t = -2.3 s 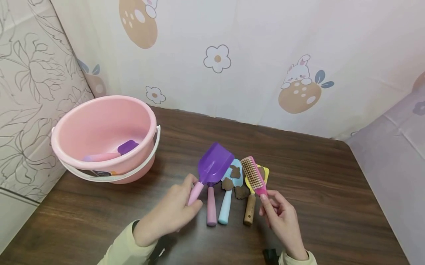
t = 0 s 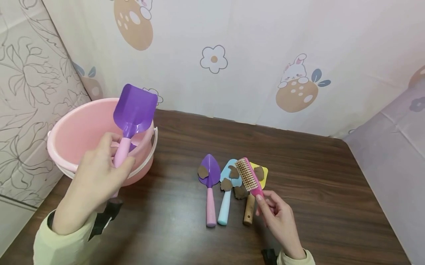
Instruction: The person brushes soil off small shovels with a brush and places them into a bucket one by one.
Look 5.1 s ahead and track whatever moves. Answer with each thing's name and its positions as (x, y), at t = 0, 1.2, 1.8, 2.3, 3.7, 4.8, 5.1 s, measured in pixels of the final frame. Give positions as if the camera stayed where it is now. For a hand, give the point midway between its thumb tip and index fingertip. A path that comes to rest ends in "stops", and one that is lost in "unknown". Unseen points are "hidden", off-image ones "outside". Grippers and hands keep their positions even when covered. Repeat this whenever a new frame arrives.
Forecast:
purple square shovel with pink handle: (127, 135) (97, 136) (97, 137) (104, 146) (112, 147) (113, 150) (113, 151)
left hand: (133, 149) (100, 149) (93, 149) (100, 153) (110, 151) unknown

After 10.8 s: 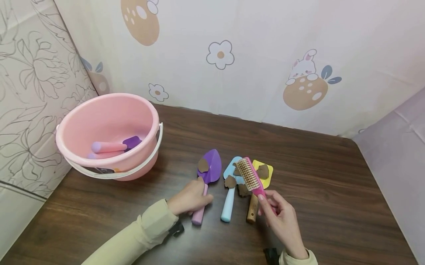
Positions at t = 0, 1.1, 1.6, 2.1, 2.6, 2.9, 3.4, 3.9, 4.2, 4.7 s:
purple pointed trowel with pink handle: (205, 185) (214, 197) (216, 203) (216, 205) (216, 206) (216, 206) (216, 209) (214, 205) stops
pink scrub brush: (256, 188) (241, 200) (239, 203) (239, 201) (239, 200) (239, 198) (258, 185) (253, 187) (241, 194) (235, 200)
left hand: (213, 195) (222, 211) (222, 218) stops
right hand: (266, 198) (254, 208) (251, 212) (252, 211) (252, 209) (253, 208) (270, 198) (266, 199) (255, 205) (249, 210)

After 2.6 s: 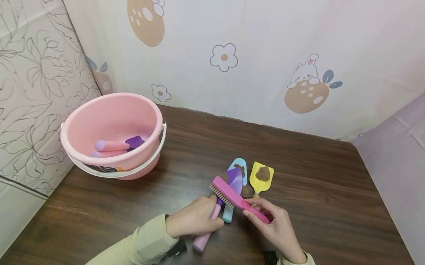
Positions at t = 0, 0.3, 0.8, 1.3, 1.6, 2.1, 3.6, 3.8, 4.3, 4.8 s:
purple pointed trowel with pink handle: (218, 206) (218, 206) (219, 209) (217, 205) (217, 204) (218, 205) (212, 201) (211, 199) (208, 191) (205, 189)
pink scrub brush: (240, 201) (241, 199) (260, 186) (255, 188) (242, 195) (237, 201) (260, 188) (260, 188) stops
left hand: (225, 220) (226, 220) (224, 223) (223, 219) (223, 218) (224, 220) (216, 215) (216, 213) (212, 205) (209, 203)
right hand: (253, 210) (255, 209) (271, 199) (268, 200) (256, 206) (251, 211) (273, 198) (273, 198) (272, 200) (270, 202)

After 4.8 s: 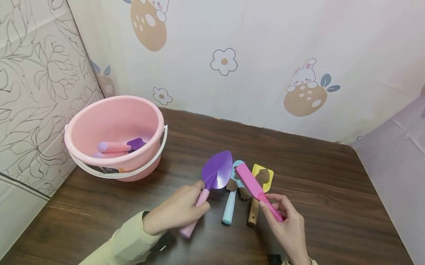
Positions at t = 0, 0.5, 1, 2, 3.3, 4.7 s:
purple pointed trowel with pink handle: (206, 190) (197, 178) (187, 168) (160, 153) (121, 134) (119, 136)
left hand: (210, 203) (201, 192) (191, 181) (168, 162) (131, 143) (123, 140)

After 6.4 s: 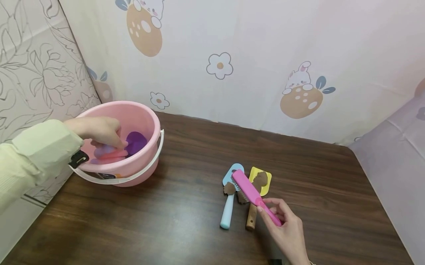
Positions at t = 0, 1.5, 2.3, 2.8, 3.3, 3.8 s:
left hand: (121, 148) (132, 130) (151, 147) (165, 161) (176, 172) (180, 177)

